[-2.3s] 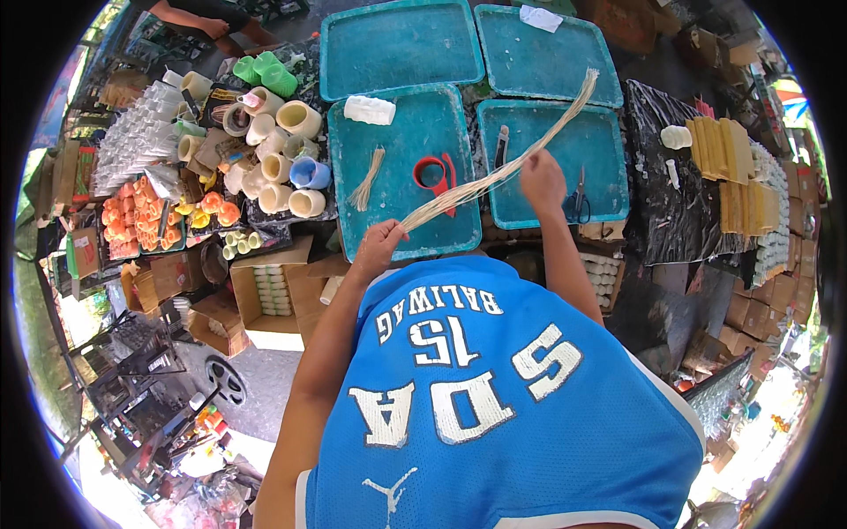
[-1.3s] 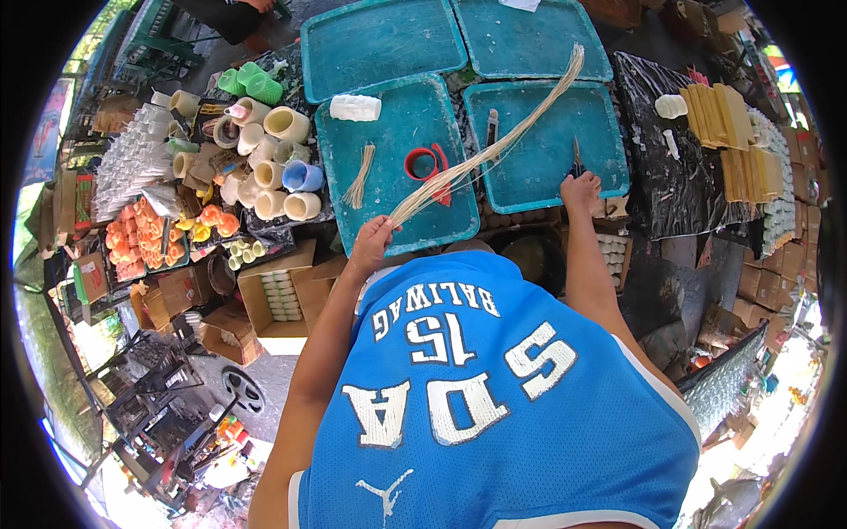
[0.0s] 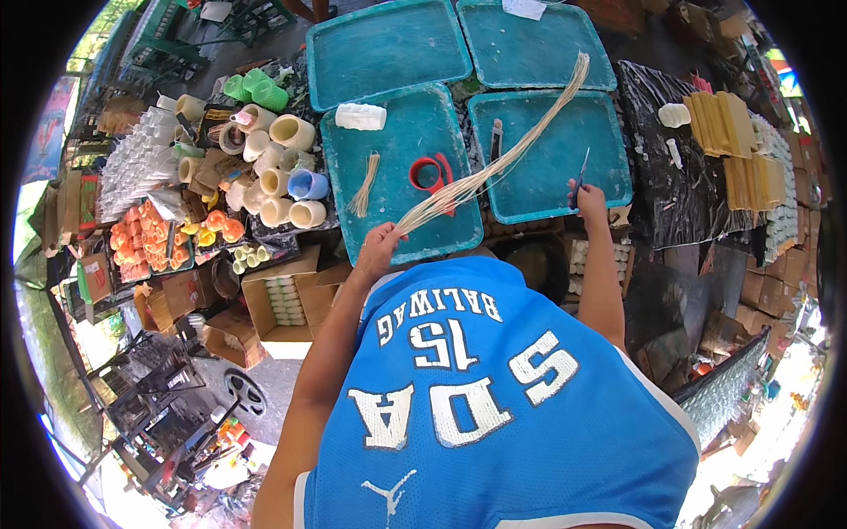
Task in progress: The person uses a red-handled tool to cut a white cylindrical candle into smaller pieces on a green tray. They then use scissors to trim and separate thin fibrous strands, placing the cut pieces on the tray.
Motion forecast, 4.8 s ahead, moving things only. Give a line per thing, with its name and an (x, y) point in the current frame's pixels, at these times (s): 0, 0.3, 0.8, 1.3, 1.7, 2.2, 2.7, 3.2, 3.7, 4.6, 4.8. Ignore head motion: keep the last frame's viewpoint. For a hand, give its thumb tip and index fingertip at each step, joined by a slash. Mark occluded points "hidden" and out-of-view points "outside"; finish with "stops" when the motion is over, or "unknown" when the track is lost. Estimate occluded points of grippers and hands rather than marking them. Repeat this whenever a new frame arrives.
long bundle of cream wick strands: (506, 160) (506, 155) (504, 153) (506, 151) stops
dark blue-handled scissors: (580, 183) (489, 248) (431, 247) (434, 248) (433, 249) stops
left hand: (401, 228)/(404, 242) (396, 224)/(399, 236) (399, 217)/(403, 228) (400, 214)/(406, 225) (396, 215)/(403, 226) (398, 217)/(404, 228) (394, 215)/(401, 227) (396, 217)/(403, 229) (401, 218)/(408, 231) (395, 214)/(400, 228) (402, 220)/(406, 234)
right hand: (568, 181)/(572, 192) (485, 252)/(490, 262) (424, 249)/(437, 264) (425, 250)/(442, 266) (429, 255)/(443, 269) (425, 247)/(440, 264) stops

